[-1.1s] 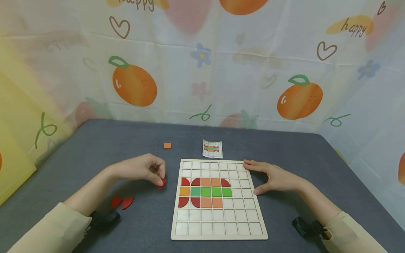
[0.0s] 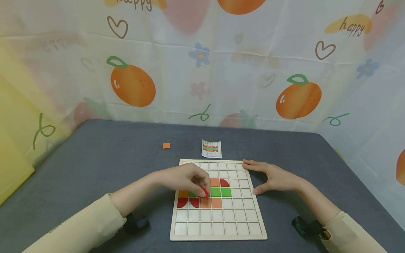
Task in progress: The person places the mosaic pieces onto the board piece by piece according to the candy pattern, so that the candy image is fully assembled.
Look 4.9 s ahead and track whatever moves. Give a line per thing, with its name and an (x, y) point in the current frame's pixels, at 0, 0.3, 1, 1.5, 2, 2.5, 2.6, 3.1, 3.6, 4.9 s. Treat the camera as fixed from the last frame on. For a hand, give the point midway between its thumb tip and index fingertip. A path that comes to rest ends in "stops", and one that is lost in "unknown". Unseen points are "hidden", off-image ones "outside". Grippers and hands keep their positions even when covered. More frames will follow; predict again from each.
red quarter-circle tile: (204, 193) (212, 193) (226, 202) stops
left hand: (203, 194) (211, 191) (225, 198) (227, 200) (227, 200) (226, 200) (227, 200) (228, 203) (226, 200) (140, 175)

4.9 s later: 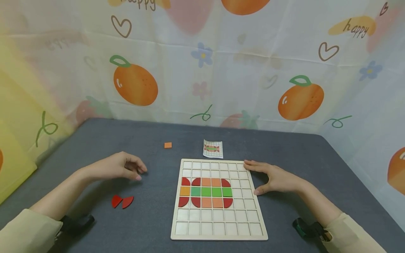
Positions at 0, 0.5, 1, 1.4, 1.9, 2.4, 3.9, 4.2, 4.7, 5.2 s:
orange square tile: (168, 145) (168, 145) (168, 145) (168, 145) (168, 145) (168, 144) (237, 183) (239, 188) (238, 193) (238, 193)
left hand: (141, 174) (164, 143) (168, 143) (167, 145) (166, 146) (167, 143) (235, 180) (237, 185) (236, 190) (234, 192)

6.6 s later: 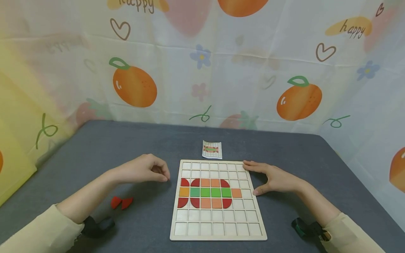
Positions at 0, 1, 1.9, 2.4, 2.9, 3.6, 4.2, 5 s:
red quarter-circle tile: (127, 203) (127, 203) (135, 198) (152, 189) (165, 176) (206, 167) (231, 174) (236, 183)
left hand: (164, 180) (128, 201) (133, 196) (156, 185) (167, 175) (207, 165) (228, 171) (233, 180)

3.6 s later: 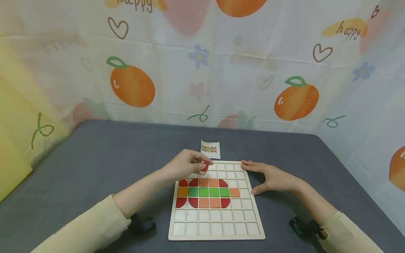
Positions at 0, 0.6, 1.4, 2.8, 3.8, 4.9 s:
red quarter-circle tile: (204, 167) (229, 173) (234, 183) stops
left hand: (205, 164) (227, 171) (231, 180) (189, 165) (114, 199) (110, 201)

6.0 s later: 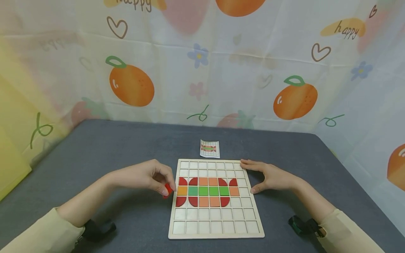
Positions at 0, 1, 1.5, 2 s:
red quarter-circle tile: (168, 190) (229, 201) (236, 201) (238, 201)
left hand: (169, 192) (226, 199) (234, 200) (234, 201)

